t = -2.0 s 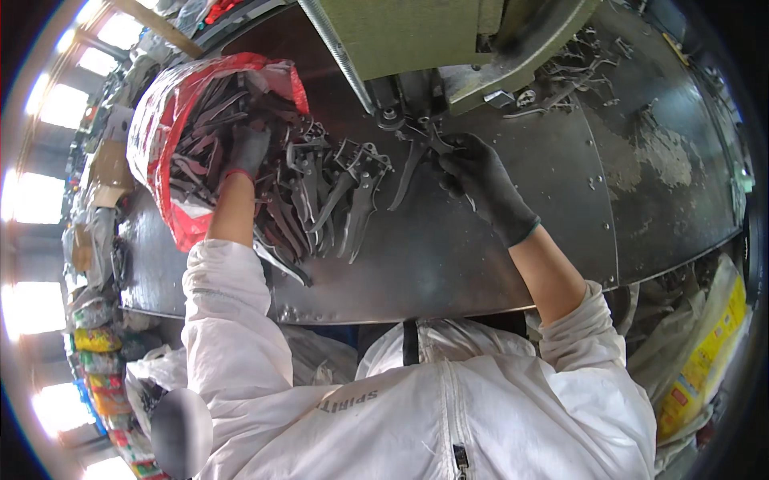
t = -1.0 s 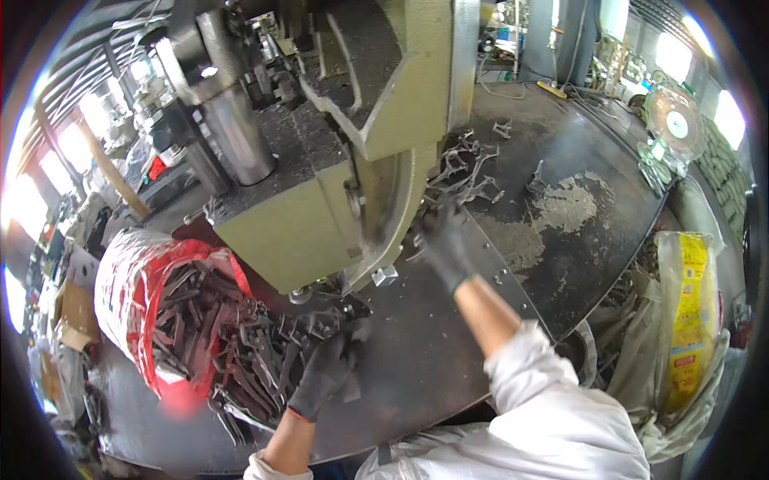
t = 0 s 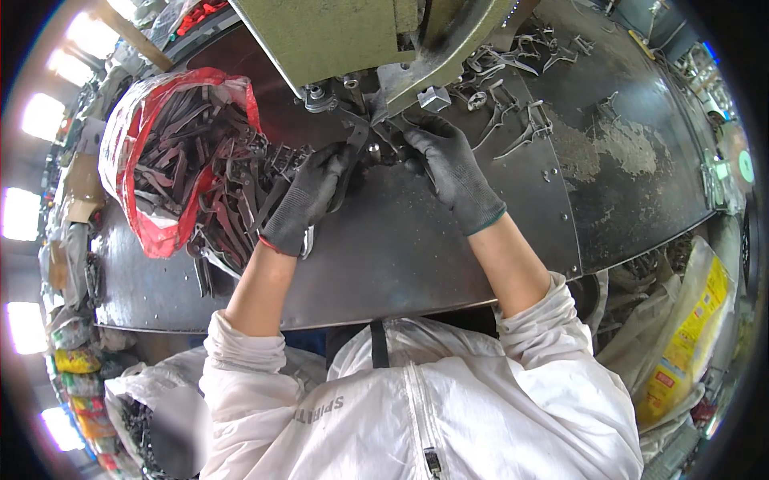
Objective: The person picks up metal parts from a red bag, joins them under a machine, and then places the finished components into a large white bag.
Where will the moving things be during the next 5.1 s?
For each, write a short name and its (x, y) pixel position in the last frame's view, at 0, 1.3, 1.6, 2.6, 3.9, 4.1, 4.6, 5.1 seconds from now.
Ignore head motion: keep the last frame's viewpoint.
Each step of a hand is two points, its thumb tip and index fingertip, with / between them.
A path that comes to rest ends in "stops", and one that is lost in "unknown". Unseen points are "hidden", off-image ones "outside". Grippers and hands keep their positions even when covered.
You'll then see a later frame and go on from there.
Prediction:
flat curved metal lever: (348, 162) (358, 176) (368, 181) hidden hidden hidden hidden hidden
metal handle with bracket: (406, 142) (394, 157) (400, 159) hidden hidden hidden hidden hidden
flat curved metal lever: hidden hidden hidden (252, 163) (321, 162) (321, 168) (353, 157) (353, 174)
metal handle with bracket: (526, 130) (526, 130) (526, 130) (526, 130) (554, 165) (534, 140) (396, 136) (393, 153)
left hand: (346, 149)/(353, 153) (171, 154)/(177, 142) (194, 166)/(193, 159) (266, 190)/(264, 201) (325, 171)/(330, 174) (320, 169)/(327, 171) (349, 148)/(354, 144) (329, 182)/(326, 176)
right hand: (405, 130)/(400, 123) (388, 162)/(388, 153) (395, 165)/(394, 161) (479, 109)/(501, 76) (543, 189)/(566, 180) (530, 161)/(537, 154) (392, 149)/(385, 138) (385, 160)/(386, 147)

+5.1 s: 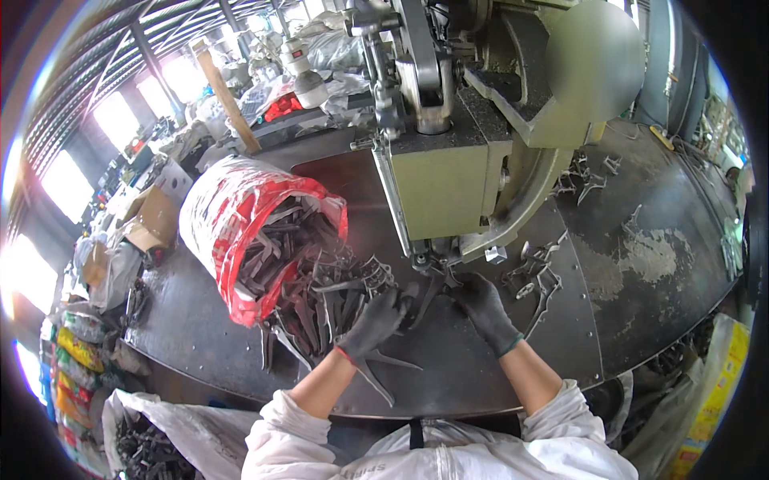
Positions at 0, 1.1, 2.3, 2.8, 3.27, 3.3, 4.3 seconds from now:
metal handle with bracket: (457, 286) (436, 270) hidden hidden hidden hidden hidden
flat curved metal lever: (406, 298) (431, 303) (427, 287) (424, 298) (440, 311) (442, 311) hidden
metal handle with bracket: hidden hidden (458, 281) (454, 288) (463, 297) (465, 297) hidden
flat curved metal lever: hidden hidden hidden hidden (280, 228) (288, 231) (422, 289)
metal handle with bracket: (544, 298) (544, 298) (544, 298) (544, 298) (544, 298) (544, 298) (484, 259)
left hand: (406, 303)/(403, 298) (433, 298)/(431, 306) (428, 286)/(429, 283) (266, 236)/(256, 231) (289, 237)/(282, 230) (297, 246)/(292, 237) (421, 289)/(425, 292)
right hand: (453, 292)/(453, 281) (450, 295)/(447, 286) (452, 292)/(449, 285) (452, 289)/(447, 282) (458, 299)/(455, 297) (459, 299)/(455, 297) (491, 266)/(488, 257)

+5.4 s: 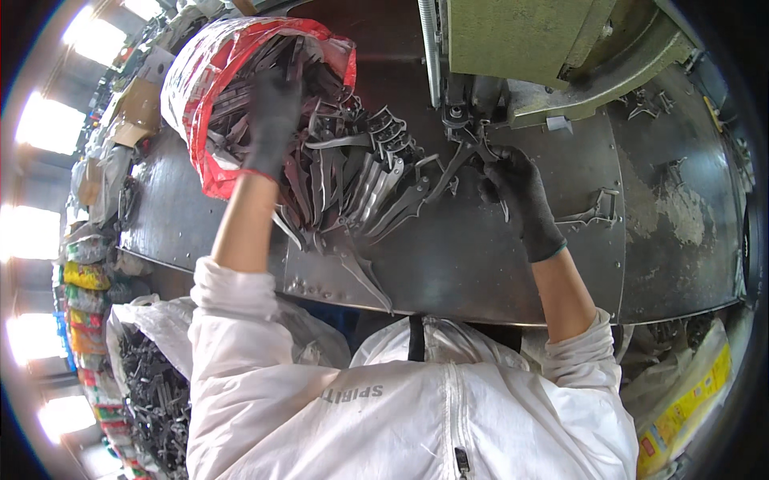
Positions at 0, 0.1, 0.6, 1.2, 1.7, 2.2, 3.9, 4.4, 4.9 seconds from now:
flat curved metal lever: (449, 174) (447, 171) (467, 184) hidden hidden hidden hidden hidden hidden
flat curved metal lever: hidden hidden (264, 85) (426, 166) (441, 161) (448, 153) hidden hidden hidden
metal handle with bracket: (589, 214) (589, 214) (589, 214) (595, 216) (544, 175) (500, 159) hidden hidden hidden
flat curved metal lever: hidden hidden hidden hidden hidden hidden (452, 200) (418, 140) (443, 154)
metal handle with bracket: hidden hidden hidden hidden hidden hidden hidden (580, 124) (491, 154)
left hand: (305, 81)/(287, 79) (262, 98)/(243, 94) (275, 86)/(262, 76) (428, 180)/(428, 158) (447, 147)/(443, 151) (460, 147)/(458, 136) (465, 217)/(470, 200) (427, 146)/(423, 135) (449, 146)/(445, 137)
right hand: (490, 167)/(488, 156) (485, 165)/(483, 151) (488, 178)/(487, 161) (566, 212)/(568, 202) (527, 163)/(524, 151) (486, 159)/(484, 144) (534, 80)/(531, 73) (563, 124)/(564, 111) (488, 158)/(483, 144)

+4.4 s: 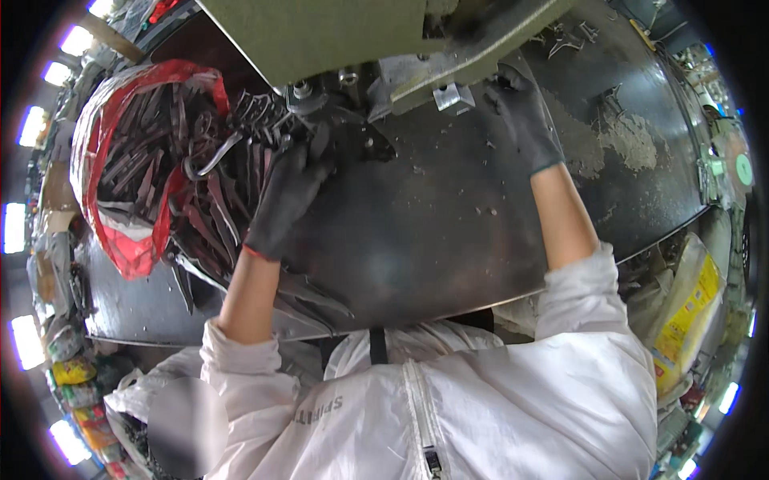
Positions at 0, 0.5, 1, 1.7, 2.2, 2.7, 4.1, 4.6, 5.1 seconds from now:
flat curved metal lever: (317, 150) (346, 160) (370, 147) (347, 173) (370, 192) hidden hidden hidden hidden
metal handle with bracket: (502, 82) (395, 147) (403, 148) (388, 154) (403, 165) hidden hidden hidden hidden
flat curved metal lever: hidden hidden hidden hidden (180, 135) (311, 187) (516, 187) (521, 187) (518, 172)
left hand: (328, 155)/(323, 142) (348, 150)/(345, 139) (360, 150)/(370, 142) (147, 188)/(144, 182) (177, 149)/(163, 129) (322, 201)/(317, 169) (510, 185)/(518, 170) (513, 187)/(525, 171) (515, 176)/(514, 167)
right hand: (481, 86)/(480, 71) (391, 155)/(386, 137) (389, 160)/(388, 145) (386, 162)/(382, 144) (398, 174)/(394, 159) (376, 175)/(372, 152) (591, 43)/(590, 32) (578, 55)/(575, 39) (596, 158)/(603, 135)

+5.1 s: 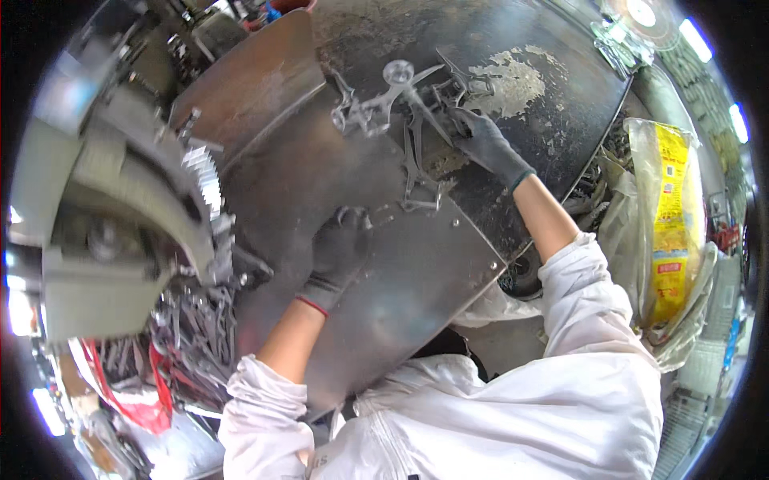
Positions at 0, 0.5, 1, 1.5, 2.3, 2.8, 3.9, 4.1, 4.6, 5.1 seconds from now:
flat curved metal lever: (367, 221) (227, 318) (221, 290) (225, 302) (235, 282) (233, 294) (228, 306) (235, 303) (241, 290) (252, 305)
metal handle with bracket: hidden (319, 184) (292, 198) (296, 196) (237, 276) (242, 277) (263, 262) (251, 278) (246, 275) (263, 276)
left hand: (366, 226)/(360, 219) (239, 323)/(246, 320) (216, 295)/(228, 287) (219, 306)/(232, 294) (237, 289)/(237, 277) (226, 294)/(229, 275) (222, 309)/(237, 299) (221, 297)/(237, 287) (235, 289)/(231, 275) (148, 305)/(148, 300)
right hand: (454, 140)/(449, 111) (356, 163)/(345, 150) (316, 216)/(315, 201) (298, 194)/(296, 190) (242, 288)/(237, 265) (244, 291)/(236, 274) (253, 260)/(251, 252) (246, 280)/(243, 272) (241, 287)/(237, 265) (260, 280)/(258, 268)

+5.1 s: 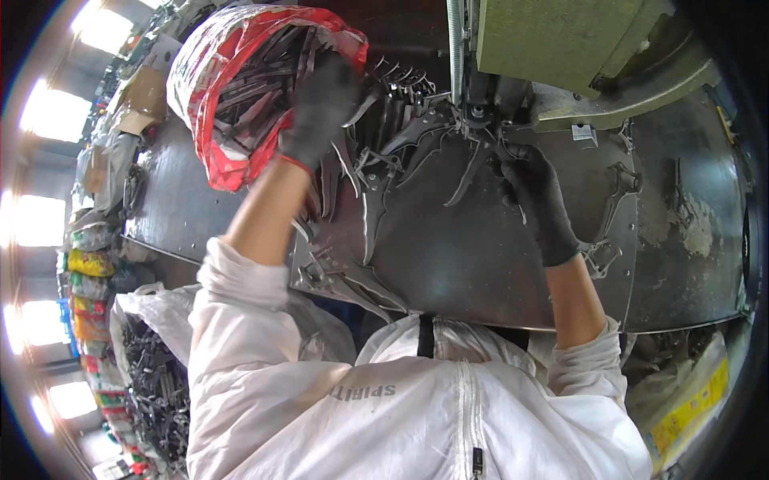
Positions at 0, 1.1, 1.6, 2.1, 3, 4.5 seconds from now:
flat curved metal lever: (469, 174) (446, 162) hidden hidden hidden hidden
metal handle with bracket: (507, 166) (487, 175) hidden hidden hidden hidden
flat curved metal lever: hidden (401, 139) (445, 152) (467, 151) (470, 171) (424, 225)
metal handle with bracket: (619, 194) (619, 194) (614, 148) (523, 164) (512, 167) (416, 185)
metal handle with bracket: (591, 254) (591, 254) (591, 254) (591, 254) (591, 254) (628, 241)
left hand: (352, 75)/(349, 73) (400, 148)/(405, 121) (442, 160)/(437, 151) (469, 147)/(463, 141) (305, 72)/(298, 72) (234, 121)/(232, 122)
right hand: (508, 166)/(506, 156) (506, 173)/(505, 159) (595, 143)/(601, 129) (525, 152)/(519, 141) (507, 167)/(505, 158) (601, 249)/(601, 236)

